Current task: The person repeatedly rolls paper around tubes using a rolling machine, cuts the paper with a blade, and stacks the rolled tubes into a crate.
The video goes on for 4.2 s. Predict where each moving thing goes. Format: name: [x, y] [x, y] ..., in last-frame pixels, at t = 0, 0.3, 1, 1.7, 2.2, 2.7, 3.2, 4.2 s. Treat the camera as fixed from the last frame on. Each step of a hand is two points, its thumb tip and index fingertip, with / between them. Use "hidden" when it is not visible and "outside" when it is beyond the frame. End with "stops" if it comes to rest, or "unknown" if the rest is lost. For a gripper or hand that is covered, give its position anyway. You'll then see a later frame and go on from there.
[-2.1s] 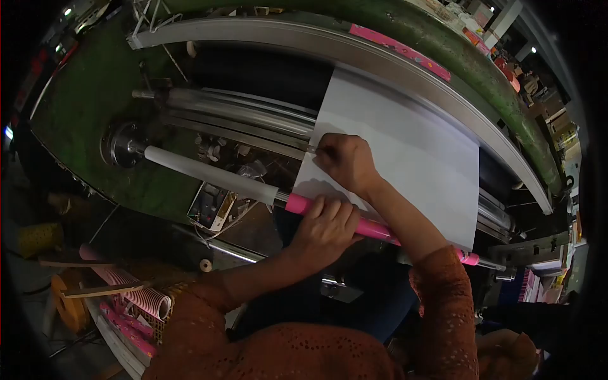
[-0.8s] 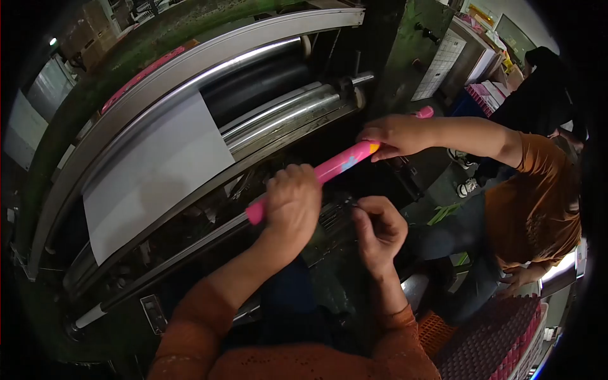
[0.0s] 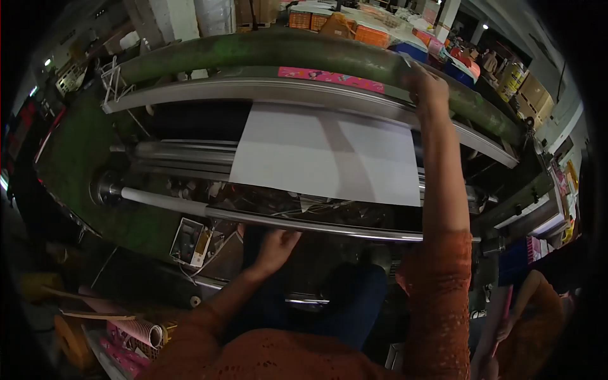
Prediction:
small metal blade: [409, 62] [407, 61] [407, 61] [407, 61] [407, 61] [407, 61] [407, 61] [367, 118]
pink wrapping paper roll: hidden hidden hidden [313, 218] [317, 221] [329, 223] [345, 227] [311, 226]
white-backed wrapping paper sheet: [328, 155] [327, 161] [326, 179] [324, 157] [325, 164] [329, 169] [334, 170] [330, 160]
left hand: [300, 238]/[299, 235] [258, 196]/[268, 200] [247, 231]/[250, 224] [303, 241]/[306, 223] [322, 224]/[305, 215] [315, 206]/[308, 202] [313, 200]/[313, 168] [276, 268]/[274, 257]
right hand: [411, 64]/[404, 73] [373, 235]/[365, 230] [407, 248]/[406, 252] [391, 217]/[393, 213] [343, 223]/[355, 219] [348, 209]/[356, 203] [349, 234]/[367, 209] [368, 130]/[369, 131]

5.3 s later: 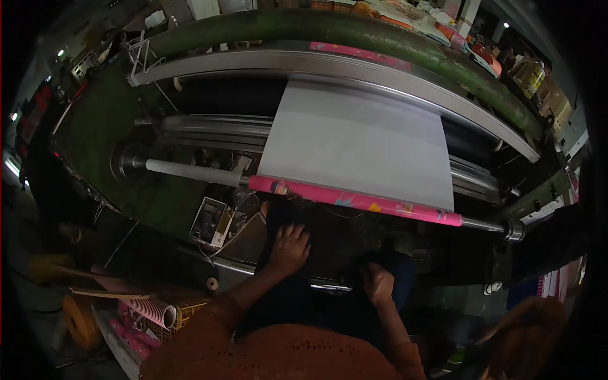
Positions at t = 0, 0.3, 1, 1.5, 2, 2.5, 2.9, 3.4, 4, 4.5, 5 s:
small metal blade: hidden hidden [270, 139] [386, 145] [484, 163] [515, 243] [515, 166] [447, 49] stops
pink wrapping paper roll: [359, 201] [359, 201] [338, 199] [348, 209] [365, 220] [483, 235] [485, 356] [485, 356] [485, 356] [485, 356] hidden
white-backed wrapping paper sheet: [361, 142] [361, 142] [361, 142] [361, 142] [361, 142] [361, 142] [361, 142] [361, 142] [359, 146] [361, 159] [357, 142]
left hand: [308, 247]/[305, 236] [309, 246]/[306, 236] [314, 226]/[312, 205] [308, 206]/[302, 187] [299, 204]/[304, 187] [483, 228]/[483, 224] [452, 258]/[462, 247] [315, 183]/[321, 178] [284, 179]/[287, 173] [281, 206]/[280, 198] [280, 185]/[286, 183]
right hand: [365, 271]/[367, 271] [363, 271]/[365, 269] [284, 141]/[285, 140] [284, 148]/[284, 148] [485, 173]/[487, 173] [507, 248]/[506, 248] [509, 177]/[507, 178] [443, 72]/[436, 82] [436, 211]/[432, 208] [446, 235]/[441, 233] [431, 203]/[433, 195]

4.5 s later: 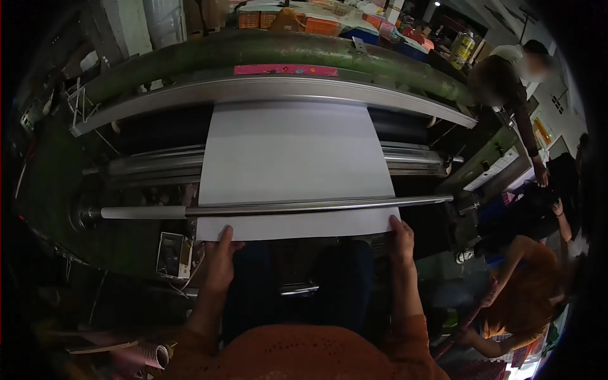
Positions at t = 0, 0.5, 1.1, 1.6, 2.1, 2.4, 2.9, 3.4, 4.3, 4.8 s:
small metal blade: [360, 45] [360, 45] [360, 45] [360, 45] [360, 45] [360, 45] [360, 45] [360, 45] [313, 254] [339, 258]
white-backed wrapping paper sheet: [295, 166] [286, 151] [290, 149] [293, 154] [297, 157] [298, 154] [305, 150] [295, 147] stops
left hand: [227, 228]/[225, 221] [220, 210]/[225, 207] [287, 220]/[286, 199] [295, 201]/[281, 198] [285, 182]/[281, 179] [291, 191]/[286, 167] [296, 180]/[288, 155] [267, 261]/[261, 249] [293, 262]/[292, 255] [268, 255]/[265, 247]
right hand: [393, 217]/[388, 216] [364, 193]/[364, 186] [349, 191]/[353, 187] [322, 195]/[331, 196] [318, 177]/[322, 169] [331, 182]/[341, 162] [322, 200]/[335, 177] [369, 88]/[374, 91] [312, 266]/[312, 261] [335, 265]/[336, 262]

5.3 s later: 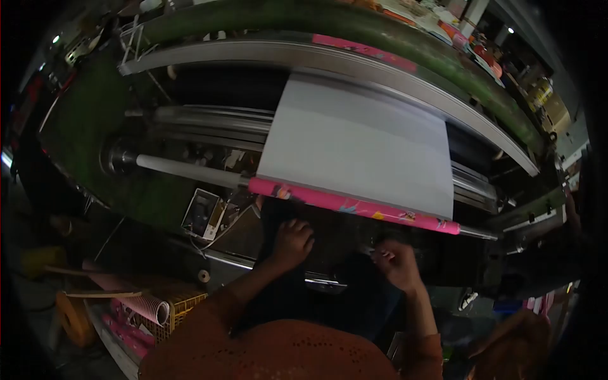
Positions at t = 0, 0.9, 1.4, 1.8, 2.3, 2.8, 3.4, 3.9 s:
small metal blade: [371, 251] [447, 204] [470, 187] [469, 227] [486, 296] [475, 293] [458, 56] hidden
pink wrapping paper roll: [355, 206] [349, 198] [373, 217] [435, 223] [532, 251] [501, 355] stops
white-backed wrapping paper sheet: [361, 138] [361, 138] [361, 138] [361, 138] [361, 138] [361, 138] [361, 138] [357, 156]
left hand: [312, 243]/[310, 236] [310, 209]/[301, 191] [295, 211]/[299, 188] [374, 223]/[376, 209] [487, 233]/[486, 232] [487, 270]/[498, 262] [299, 211]/[299, 201] [268, 206]/[272, 208]
right hand: [375, 256]/[375, 254] [278, 145]/[277, 144] [474, 197]/[473, 196] [467, 227]/[469, 226] [470, 298]/[470, 299] [460, 299]/[459, 299] [467, 61]/[460, 68] [422, 229]/[421, 225]

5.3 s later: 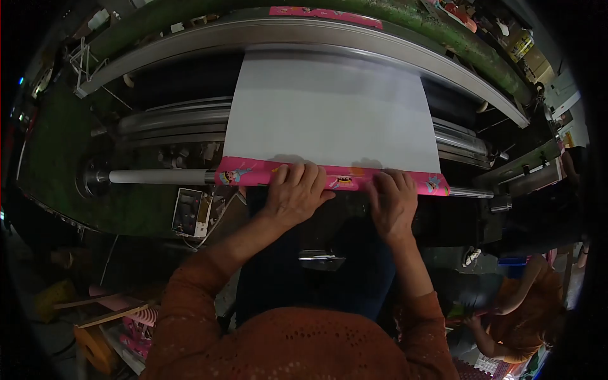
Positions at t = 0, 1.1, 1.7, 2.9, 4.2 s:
small metal blade: hidden [431, 9] [431, 9] [359, 241] [284, 160]
left hand: [330, 191]/[318, 169] [342, 165]/[337, 134] [305, 230]/[301, 213] [312, 231]/[308, 218] [305, 232]/[302, 223]
right hand: [372, 183]/[382, 175] [378, 153]/[389, 135] [362, 186]/[379, 156] [355, 243]/[355, 239] [307, 163]/[307, 161]

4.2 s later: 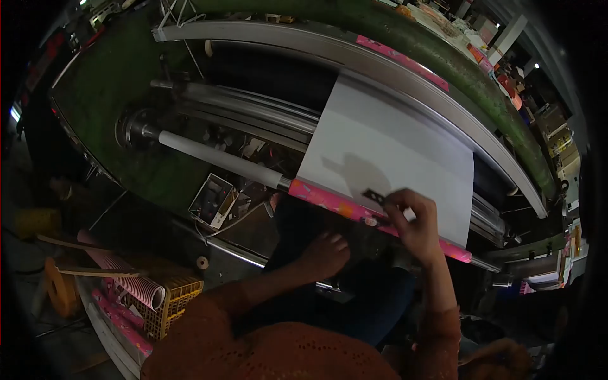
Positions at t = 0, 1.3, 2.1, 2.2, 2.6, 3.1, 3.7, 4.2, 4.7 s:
small metal blade: [374, 197] [513, 234] [461, 317] [453, 320] [486, 334] [535, 152] [521, 113] hidden hidden
pink wrapping paper roll: [378, 219] [395, 239] [503, 271] [511, 274] [498, 298] [396, 316] [432, 327] [439, 353] [441, 356]
left hand: [342, 261]/[342, 253] [343, 220]/[352, 205] [503, 268]/[502, 267] [512, 271]/[511, 270] [496, 294]/[496, 291] [385, 324]/[386, 308] [399, 319]/[408, 303] [447, 379]/[452, 370] [455, 374]/[452, 367]
right hand: [385, 205]/[385, 203] [503, 241]/[507, 239] [453, 322]/[451, 322] [445, 324]/[443, 326] [477, 337]/[476, 337] [530, 156]/[526, 157] [417, 333]/[427, 323] [445, 363]/[449, 366] [437, 370]/[443, 373]

